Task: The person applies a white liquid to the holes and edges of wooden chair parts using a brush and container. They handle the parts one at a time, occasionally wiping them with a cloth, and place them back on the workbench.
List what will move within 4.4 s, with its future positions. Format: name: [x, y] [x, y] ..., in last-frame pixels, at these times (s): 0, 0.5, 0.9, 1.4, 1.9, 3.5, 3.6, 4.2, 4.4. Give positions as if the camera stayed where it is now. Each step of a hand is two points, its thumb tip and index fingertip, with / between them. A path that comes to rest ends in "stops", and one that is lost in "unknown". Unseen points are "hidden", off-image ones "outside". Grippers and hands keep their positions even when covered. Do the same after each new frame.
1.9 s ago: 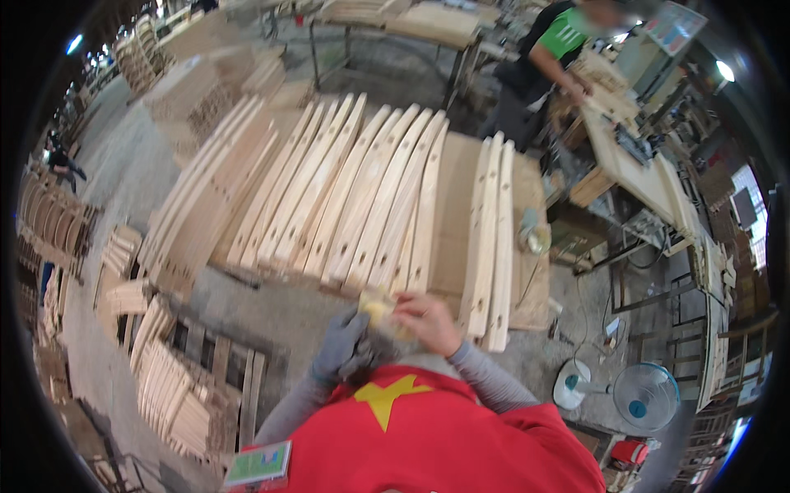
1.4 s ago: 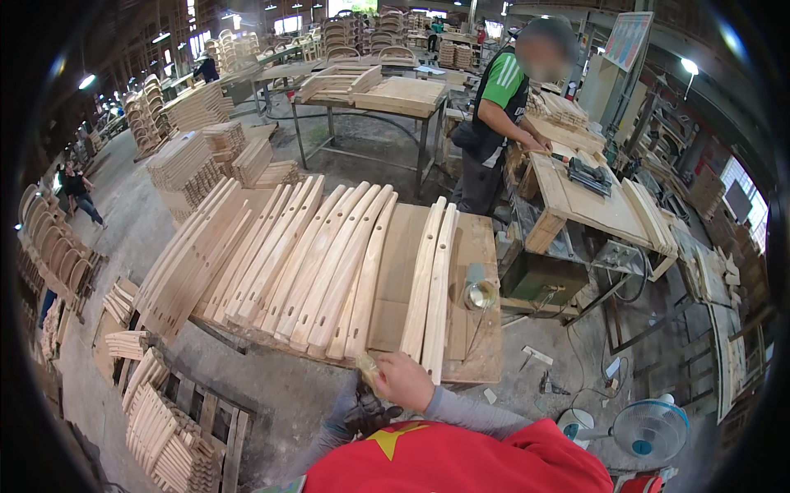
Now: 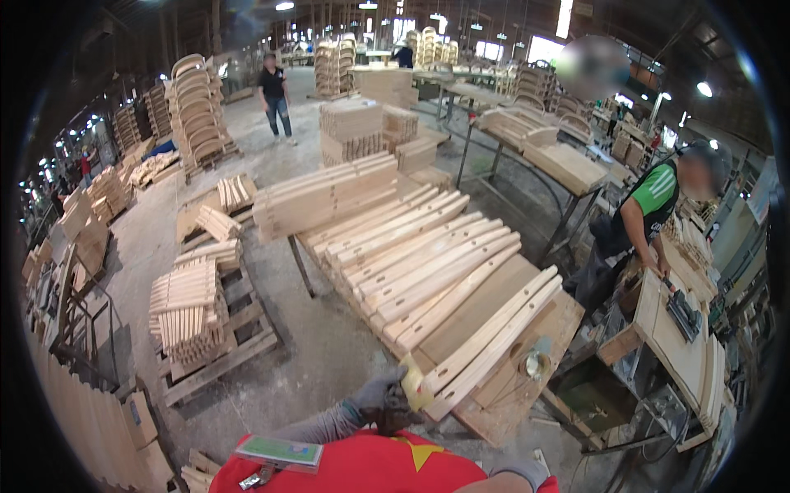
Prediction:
small yellow plastic packet: [415, 382] [400, 373] [390, 384] [391, 415] [394, 381] [449, 365] [450, 367] [454, 371] [456, 375]
left hand: [388, 370]/[406, 376] [381, 364]/[393, 363] [388, 386]/[388, 375] [380, 417]/[396, 412] [380, 390]/[385, 383] [434, 360]/[440, 361] [436, 362]/[442, 363] [442, 368]/[446, 366] [447, 369]/[450, 369]
right hand: outside [421, 389]/[419, 381] [407, 391]/[411, 385] [409, 420]/[415, 420] [423, 385]/[425, 383] [451, 368]/[452, 357] [450, 369]/[451, 357] [460, 378]/[460, 367] [461, 383]/[461, 372]

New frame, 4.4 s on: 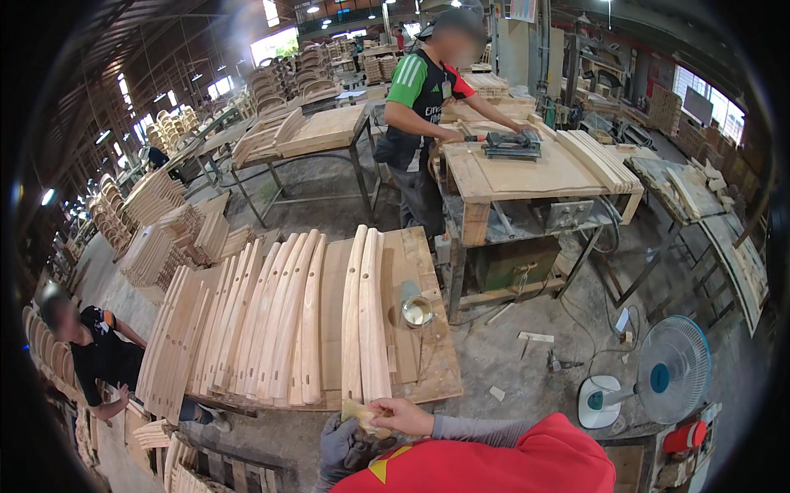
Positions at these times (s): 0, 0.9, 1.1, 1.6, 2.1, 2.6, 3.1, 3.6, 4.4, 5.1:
small yellow plastic packet: [363, 417] [369, 418] [368, 422] [368, 425] [375, 423] [348, 412] [317, 336] [332, 336] stops
left hand: [351, 419]/[355, 416] [355, 420]/[360, 410] [355, 423]/[361, 414] [358, 428]/[361, 417] [359, 424]/[360, 413] [321, 447]/[322, 443] [267, 450]/[272, 447] [220, 431]/[228, 428] [195, 455]/[192, 452] [225, 408]/[230, 403]
right hand: [371, 422]/[366, 410] [380, 421]/[376, 412] [378, 423]/[373, 417] [378, 424]/[373, 413] [381, 423]/[376, 415] [352, 410]/[350, 399] [314, 349]/[310, 328] [313, 350]/[316, 328] [292, 356]/[303, 347] [292, 345]/[302, 335]

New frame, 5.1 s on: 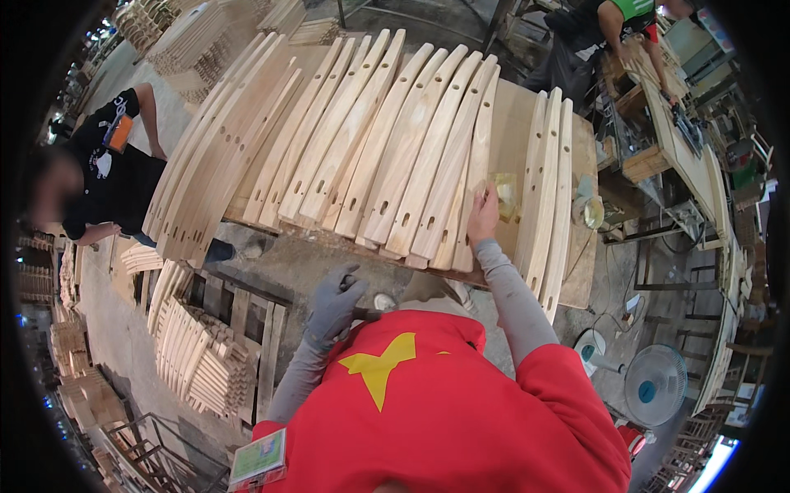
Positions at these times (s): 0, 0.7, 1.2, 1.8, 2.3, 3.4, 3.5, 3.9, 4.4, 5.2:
white-liquid cup with flat gray-green base: [590, 212] [590, 212] [590, 212] [590, 212] [598, 199] [344, 278] [322, 284] [344, 285] [359, 278] [350, 280]
thin wooden-handled brush: [580, 253] [580, 253] [580, 253] hidden hidden [527, 172] [502, 178] [442, 253] [452, 248] [444, 189]
left hand: [365, 285]/[361, 270] [390, 277]/[389, 264] [519, 271]/[513, 264] [532, 294]/[517, 280] [589, 270]/[577, 262] [364, 318]/[331, 277] [316, 317]/[306, 290] [285, 300]/[300, 327] [296, 291]/[313, 318] [307, 289]/[324, 301]
right hand: [478, 192]/[490, 182] [469, 328]/[457, 313] [601, 263]/[600, 242] [629, 179]/[630, 163] [619, 167]/[617, 165] [553, 165]/[534, 163] [519, 181]/[511, 176] [410, 267]/[403, 255] [424, 247]/[431, 248] [435, 173]/[439, 176]

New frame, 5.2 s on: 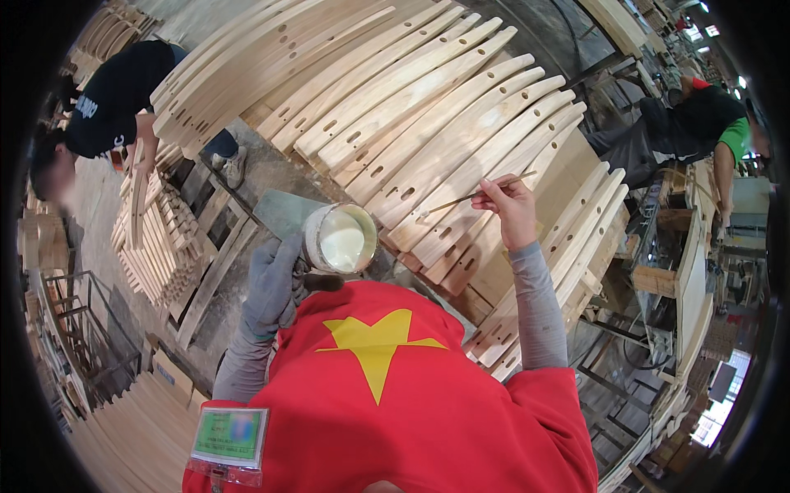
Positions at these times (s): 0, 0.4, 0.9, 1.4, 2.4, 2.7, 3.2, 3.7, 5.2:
white-liquid cup with flat gray-green base: [338, 238] [333, 239] [330, 240] [334, 232] [348, 229] [379, 196] [395, 155] [363, 146] [301, 108]
thin wooden-handled brush: [479, 195] [477, 191] [445, 210] [478, 199] [437, 237] [506, 166] [543, 139] [487, 134] [602, 83]
left hand: [292, 237]/[304, 258] [287, 235]/[293, 265] [278, 236]/[286, 263] [284, 229]/[289, 260] [299, 205]/[303, 236] [339, 170]/[334, 201] [361, 109]/[366, 142] [310, 98]/[295, 139] [284, 79]/[293, 97]
right hand: [487, 180]/[488, 184] [482, 178]/[486, 182] [426, 220]/[442, 215] [479, 199]/[480, 198] [456, 230]/[456, 232] [533, 150]/[527, 158] [519, 148]/[544, 145] [472, 152]/[489, 142] [601, 76]/[602, 81]

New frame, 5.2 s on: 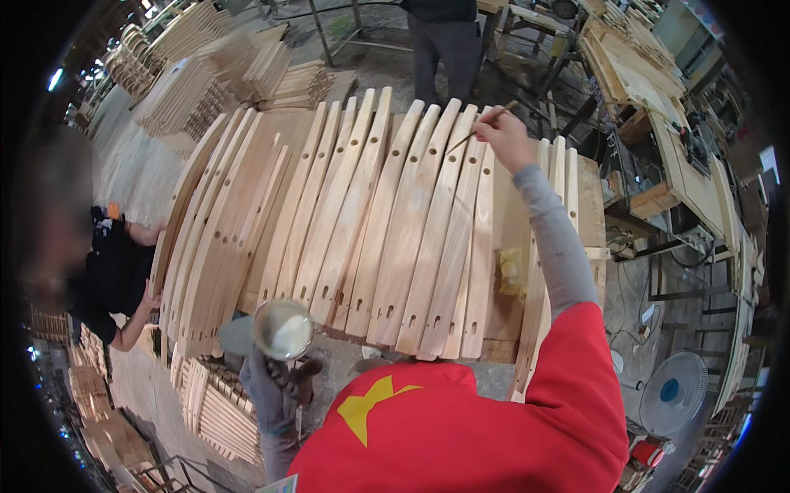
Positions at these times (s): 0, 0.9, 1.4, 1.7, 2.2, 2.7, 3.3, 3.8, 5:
white-liquid cup with flat gray-green base: [280, 329] [258, 353] [255, 358] [248, 364] [237, 363] [307, 369] [489, 395] [604, 402] [599, 281]
thin wooden-handled brush: [480, 127] [458, 114] [463, 115] [467, 119] [470, 245] [502, 471] [674, 404] [671, 375] [646, 260]
left hand: [257, 345]/[271, 352] [266, 377]/[247, 363] [249, 383]/[251, 378] [232, 391]/[239, 385] [213, 391]/[225, 377] [262, 387]/[275, 395] [475, 430]/[490, 420] [621, 411]/[622, 400] [515, 443]/[518, 440]
right hand: [474, 123]/[479, 124] [449, 122]/[455, 119] [456, 129]/[462, 123] [455, 131]/[462, 127] [463, 237]/[470, 235] [512, 443]/[520, 429] [638, 398]/[644, 387] [657, 373]/[651, 358] [626, 257]/[625, 251]

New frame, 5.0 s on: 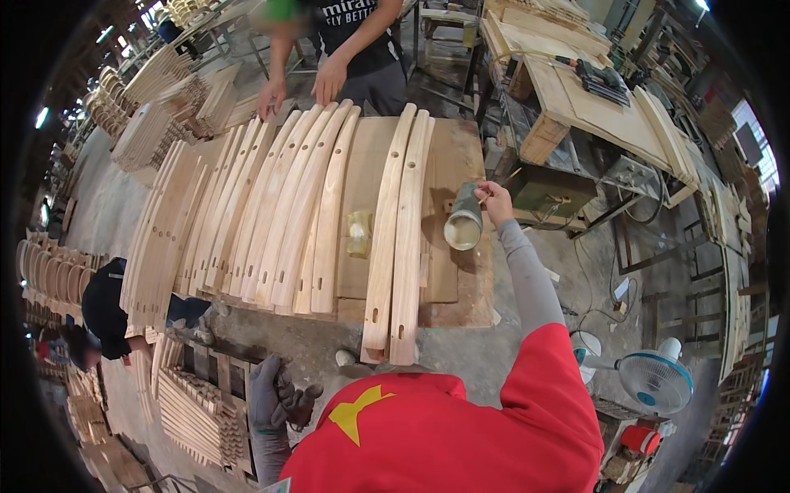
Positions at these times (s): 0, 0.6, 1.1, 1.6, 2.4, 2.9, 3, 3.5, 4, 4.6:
small yellow plastic packet: [358, 233] [358, 233] [358, 233] [358, 233] [358, 233] hidden hidden hidden [249, 415] [241, 465]
thin wooden-handled brush: [499, 185] [479, 232] [471, 277] [453, 303] hidden hidden hidden hidden hidden hidden
left hand: [273, 358]/[287, 362] [286, 345]/[299, 348] [308, 347]/[321, 351] [308, 389]/[312, 379] [285, 444]/[303, 440] [258, 464]/[272, 459] [252, 460]/[266, 454] [222, 484]/[227, 481] [207, 464]/[207, 449] [216, 483]/[218, 477]
right hand: [474, 189]/[474, 184] [471, 230]/[466, 221] [472, 296]/[463, 282] [428, 391]/[424, 366] [374, 295]/[364, 264] [373, 279]/[373, 261] [366, 280]/[366, 265] [314, 293]/[316, 275] [221, 446]/[218, 438] [209, 475]/[210, 474]

